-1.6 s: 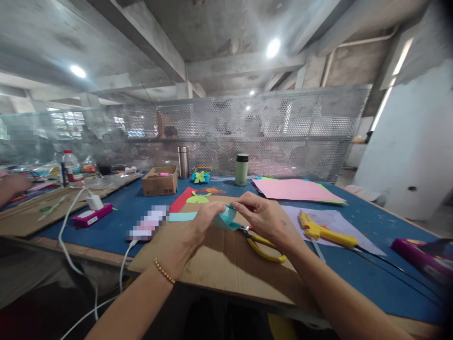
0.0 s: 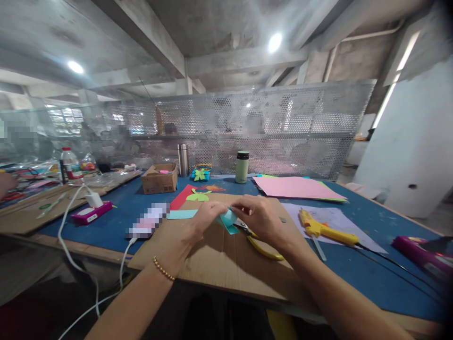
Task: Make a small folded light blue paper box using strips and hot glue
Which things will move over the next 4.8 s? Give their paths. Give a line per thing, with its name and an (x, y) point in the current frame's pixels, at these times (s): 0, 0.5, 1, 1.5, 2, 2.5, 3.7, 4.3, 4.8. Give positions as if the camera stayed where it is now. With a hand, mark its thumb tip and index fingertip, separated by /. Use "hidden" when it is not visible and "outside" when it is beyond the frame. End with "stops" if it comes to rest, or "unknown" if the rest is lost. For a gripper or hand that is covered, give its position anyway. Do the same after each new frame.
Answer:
folded light blue paper box: (229, 220) (229, 220) (230, 220) (231, 219) (230, 217) (232, 207) (228, 210) stops
left hand: (226, 209)/(230, 217) (229, 209)/(229, 217) (227, 208)/(224, 217) (228, 208)/(224, 217) (230, 206)/(222, 214) (232, 191)/(229, 197) (229, 196)/(225, 202) unknown
right hand: (233, 208)/(232, 213) (240, 208)/(241, 217) (240, 209)/(241, 215) (237, 207)/(236, 211) (236, 206)/(238, 212) (236, 193)/(241, 200) (236, 196)/(238, 202) (240, 198)/(242, 204) (236, 197)/(239, 204)

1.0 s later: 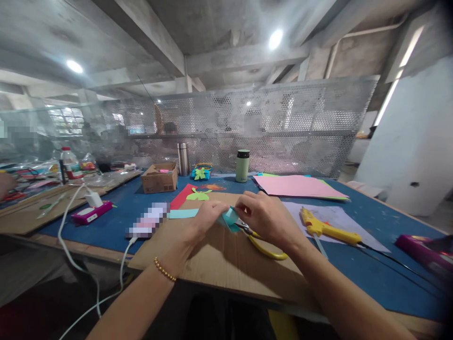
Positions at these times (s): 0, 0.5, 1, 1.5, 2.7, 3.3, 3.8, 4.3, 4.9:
folded light blue paper box: (231, 219) (232, 219) (230, 217) (233, 206) (229, 210) (230, 210) (229, 208) (231, 211) (232, 211)
left hand: (228, 207)/(225, 216) (228, 207)/(224, 216) (230, 206)/(223, 214) (232, 190)/(230, 196) (229, 195)/(226, 201) unknown
right hand: (240, 208)/(241, 214) (238, 206)/(237, 211) (237, 206)/(239, 211) (236, 192)/(242, 199) (237, 195)/(238, 201) (241, 197)/(242, 203) (237, 196)/(240, 203) (239, 195)/(239, 202) (245, 200)/(246, 206)

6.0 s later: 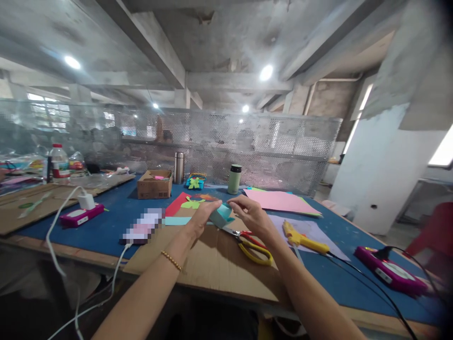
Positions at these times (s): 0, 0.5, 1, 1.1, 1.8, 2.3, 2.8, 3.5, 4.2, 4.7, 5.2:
folded light blue paper box: (222, 215) (224, 220) (223, 211) (220, 209) (223, 212) (232, 202) (221, 206) (222, 216) (220, 223) (224, 215) (227, 214)
left hand: (223, 201)/(223, 209) (228, 204)/(222, 216) (220, 197)/(221, 206) (214, 194)/(221, 201) (214, 196)/(224, 196) (227, 203)/(225, 213) (220, 200)/(214, 212) (225, 205)/(224, 212) (225, 207)/(218, 217) (230, 209)/(226, 215) (228, 220)/(229, 216)
right hand: (232, 205)/(228, 207) (234, 210)/(235, 215) (237, 203)/(233, 205) (237, 201)/(233, 203) (228, 214)/(223, 210) (246, 205)/(243, 207) (224, 212)/(223, 209) (229, 201)/(230, 206) (228, 203)/(229, 209) (232, 200)/(234, 205) (237, 195)/(236, 207)

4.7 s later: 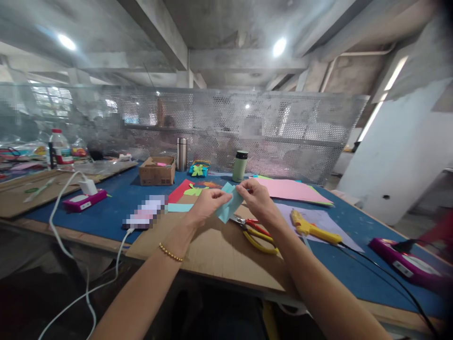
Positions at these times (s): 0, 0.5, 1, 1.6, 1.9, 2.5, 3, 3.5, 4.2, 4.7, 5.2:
folded light blue paper box: (229, 202) (232, 201) (233, 201) (228, 205) (227, 204) (228, 205) (225, 207) (225, 204) (229, 195) (229, 193) (231, 190)
left hand: (235, 196)/(230, 203) (232, 208)/(234, 203) (229, 210)/(232, 206) (236, 203)/(232, 206) (235, 204)/(232, 208) (238, 204)/(235, 207) (237, 200)/(232, 204) (231, 192)/(228, 194) (228, 201)/(229, 193) (229, 203)/(232, 197) (220, 200)/(231, 196)
right hand: (238, 187)/(240, 192) (243, 182)/(241, 194) (243, 184)/(243, 196) (237, 195)/(239, 201) (236, 197)/(237, 203) (237, 196)/(238, 203) (236, 194)/(237, 199) (229, 194)/(234, 201) (233, 189)/(238, 194) (240, 186)/(238, 196) (247, 180)/(240, 180)

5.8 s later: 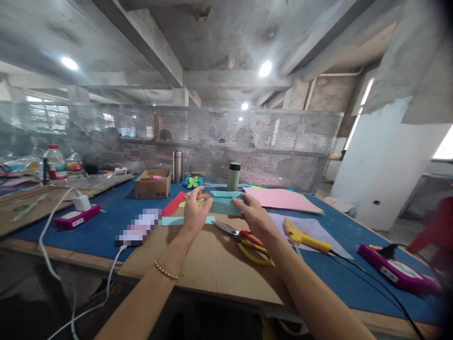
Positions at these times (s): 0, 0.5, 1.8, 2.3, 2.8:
folded light blue paper box: (225, 202) (219, 205) (220, 206) (220, 207) (224, 211)
left hand: (211, 199)/(207, 189) (214, 202)/(211, 199) (217, 205)/(214, 203) (217, 204)/(216, 201) (223, 210)/(222, 208)

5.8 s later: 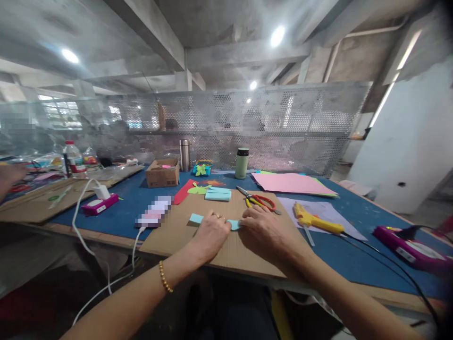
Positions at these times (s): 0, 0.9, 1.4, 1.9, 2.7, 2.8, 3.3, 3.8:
light blue paper strip: (218, 222) (229, 229) stops
left hand: (225, 227)/(227, 230) (204, 228)/(205, 233) (206, 227)/(205, 231) (206, 223)/(204, 228) (206, 225)/(204, 227) (206, 225)/(204, 227) (202, 224)/(203, 226) (203, 224)/(201, 226)
right hand: (244, 225)/(244, 232) (253, 229)/(256, 239) (250, 227)/(255, 232) stops

